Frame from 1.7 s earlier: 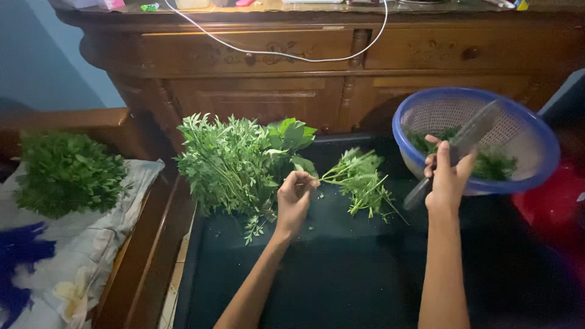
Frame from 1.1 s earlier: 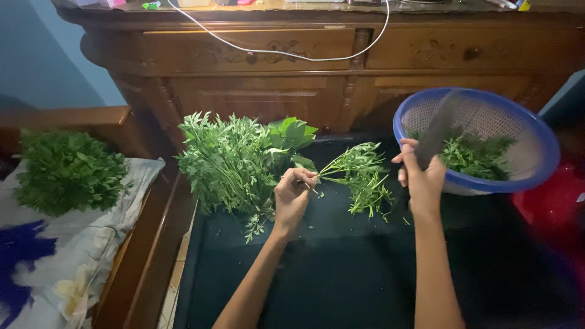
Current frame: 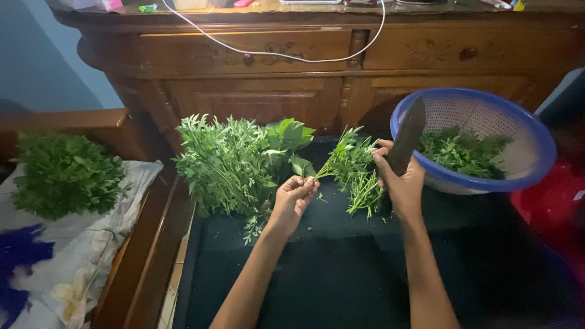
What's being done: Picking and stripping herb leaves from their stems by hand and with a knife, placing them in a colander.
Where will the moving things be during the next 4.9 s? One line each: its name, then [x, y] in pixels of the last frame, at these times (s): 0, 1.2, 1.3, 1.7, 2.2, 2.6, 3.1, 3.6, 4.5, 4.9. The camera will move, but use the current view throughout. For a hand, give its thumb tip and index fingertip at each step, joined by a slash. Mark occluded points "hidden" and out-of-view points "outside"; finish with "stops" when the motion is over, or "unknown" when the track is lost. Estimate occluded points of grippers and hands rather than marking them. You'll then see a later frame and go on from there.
kitchen knife with black handle: [399, 157] [383, 165] [393, 163] [398, 161] [392, 163] [368, 175] [342, 180] [352, 176] [348, 172] [444, 151]
left hand: [309, 183]/[302, 184] [310, 180]/[303, 189] [310, 179]/[304, 187] [318, 186]/[314, 196] [319, 193]/[318, 198] [312, 189]/[312, 199] [315, 190]/[312, 194] [313, 191]/[312, 194] [319, 191]/[317, 198] [312, 196]/[314, 198]
right hand: [377, 156]/[380, 145] [365, 167]/[367, 170] [373, 162]/[372, 161] [377, 157]/[375, 153] [370, 159]/[369, 159] [349, 174]/[353, 161] [330, 182]/[330, 160] [342, 176]/[347, 171] [343, 179]/[348, 173] [428, 143]/[429, 142]

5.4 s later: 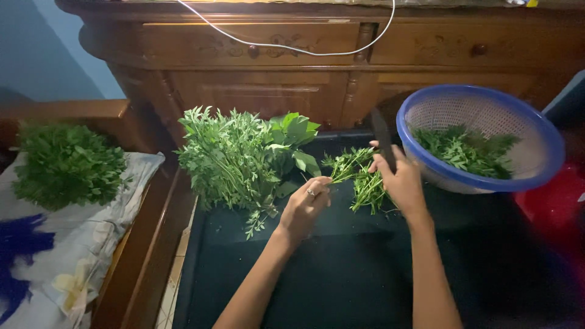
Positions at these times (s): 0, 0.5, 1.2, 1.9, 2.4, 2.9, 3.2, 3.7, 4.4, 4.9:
kitchen knife with black handle: [388, 157] [384, 157] [373, 167] [371, 168] [372, 168] [372, 168] [380, 161] [342, 179] [357, 173] [353, 170]
tall leafy herb sprig: hidden hidden hidden [230, 138] [264, 141] [304, 118] [294, 117] [325, 137] [298, 122] [306, 127]
small pile of stripped stems: [369, 187] [359, 188] [347, 198] stops
left hand: [325, 196]/[327, 195] [361, 231]/[364, 215] [251, 182]/[239, 188] [253, 155]/[247, 153] [273, 159]/[268, 162] [293, 166]/[285, 159] [304, 176]/[301, 161] [318, 188]/[316, 172] [300, 172]/[294, 161] [305, 176]/[303, 166]
right hand: [376, 156]/[376, 140] [377, 160]/[380, 150] [362, 179]/[367, 162] [360, 180]/[365, 160] [361, 179]/[368, 160] [361, 178]/[369, 158] [369, 164]/[372, 150] [335, 179]/[332, 161] [346, 176]/[347, 167] [346, 170]/[347, 152]

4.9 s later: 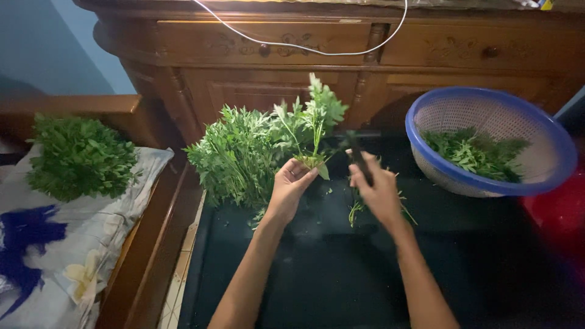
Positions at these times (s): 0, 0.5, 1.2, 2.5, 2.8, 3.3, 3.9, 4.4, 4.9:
kitchen knife with black handle: [362, 167] [340, 180] [342, 179] [333, 181] [334, 183] [463, 149] [458, 157] [377, 165] [356, 171]
tall leafy herb sprig: [316, 123] [338, 138] [344, 137] [339, 152] [333, 148] [345, 135] [358, 164] [348, 153] [357, 153]
left hand: [313, 172]/[312, 162] [320, 178]/[320, 168] [324, 178]/[324, 171] [328, 184]/[313, 157] [323, 185]/[316, 164] [329, 190]/[330, 170] [315, 180]/[323, 175] [317, 169]/[321, 172] [317, 170]/[320, 173]
right hand: [355, 167]/[356, 149] [331, 182]/[324, 161] [333, 180]/[340, 172] [342, 186]/[338, 175] [345, 186]/[340, 178] [450, 140]/[454, 136] [457, 142]/[465, 128] [366, 162]/[361, 156] [347, 173]/[350, 159]

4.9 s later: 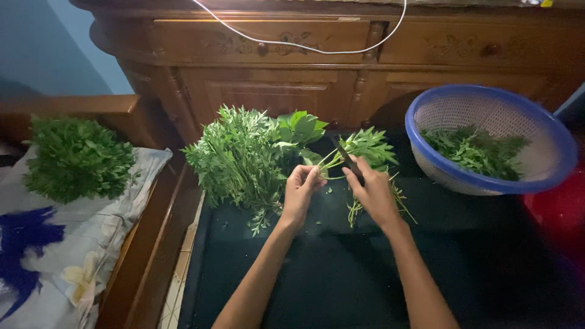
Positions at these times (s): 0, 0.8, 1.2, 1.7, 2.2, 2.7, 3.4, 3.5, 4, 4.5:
kitchen knife with black handle: [355, 170] [341, 176] [341, 175] [341, 174] [343, 173] [341, 173] [337, 175] stops
left hand: [315, 169]/[319, 171] [318, 172]/[321, 172] [322, 173]/[326, 174] [320, 177]/[328, 175] stops
right hand: [346, 172]/[348, 158] [335, 180]/[334, 168] [337, 181]/[341, 175] [337, 178]/[344, 171] [339, 177]/[342, 168] [335, 176]/[342, 170] [334, 183]/[334, 169] [332, 183]/[333, 171] [334, 180]/[340, 173] [332, 184]/[333, 168]

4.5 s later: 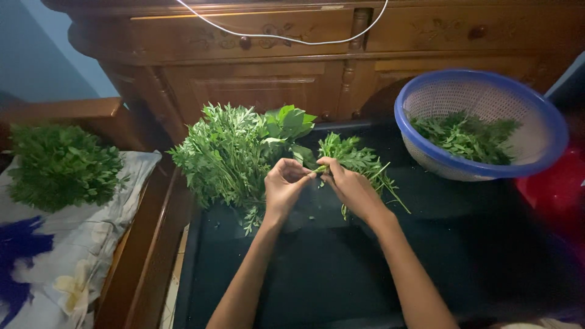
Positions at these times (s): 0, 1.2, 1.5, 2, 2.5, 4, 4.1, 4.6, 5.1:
kitchen knife with black handle: [330, 172] [329, 168] [328, 166] [329, 165] [326, 163] [354, 169] [357, 169] [358, 157] [355, 163]
tall leafy herb sprig: [339, 154] [337, 153] [337, 153] [328, 148] [321, 135] hidden hidden hidden hidden
large bunch of feathery herbs: [222, 155] [222, 155] [222, 155] [222, 155] [222, 155] [222, 155] [222, 155] [229, 148] [238, 144]
left hand: [312, 174]/[302, 168] [315, 175]/[319, 167] [315, 175]/[317, 167] [315, 172]/[317, 165] [314, 169]/[316, 166] [214, 147]/[221, 161] [216, 147]/[210, 171] [250, 169]/[239, 151] [275, 169]/[270, 154]
right hand: [324, 177]/[324, 161] [323, 173]/[322, 159] [321, 172]/[323, 158] [325, 171]/[327, 162] [336, 168]/[329, 153] [358, 180]/[353, 171] [354, 177]/[357, 169] [350, 165]/[351, 161] [347, 168]/[348, 164]

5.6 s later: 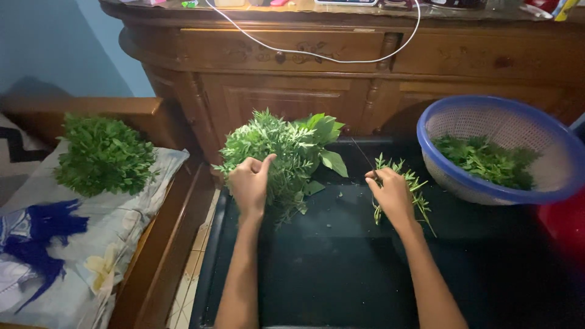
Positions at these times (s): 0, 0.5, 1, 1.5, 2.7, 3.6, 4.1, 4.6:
kitchen knife with black handle: [377, 175] [376, 176] [380, 177] [380, 175] [394, 165] [353, 174] [367, 169] [356, 178]
small feathery herb sprig: hidden hidden [299, 132] [296, 125] [341, 145] [341, 150] [340, 155] [340, 157]
left hand: [272, 157]/[261, 170] [287, 169]/[279, 171] [295, 159]/[290, 148] [294, 158]/[291, 149] [324, 173]/[327, 160] [325, 176]/[327, 169] stops
right hand: [368, 180]/[369, 176] [368, 181]/[369, 176] [370, 176]/[385, 166] [373, 168]/[373, 163] [377, 162]/[374, 156] [342, 180]/[347, 173] [359, 170]/[364, 170] [354, 184]/[354, 166]

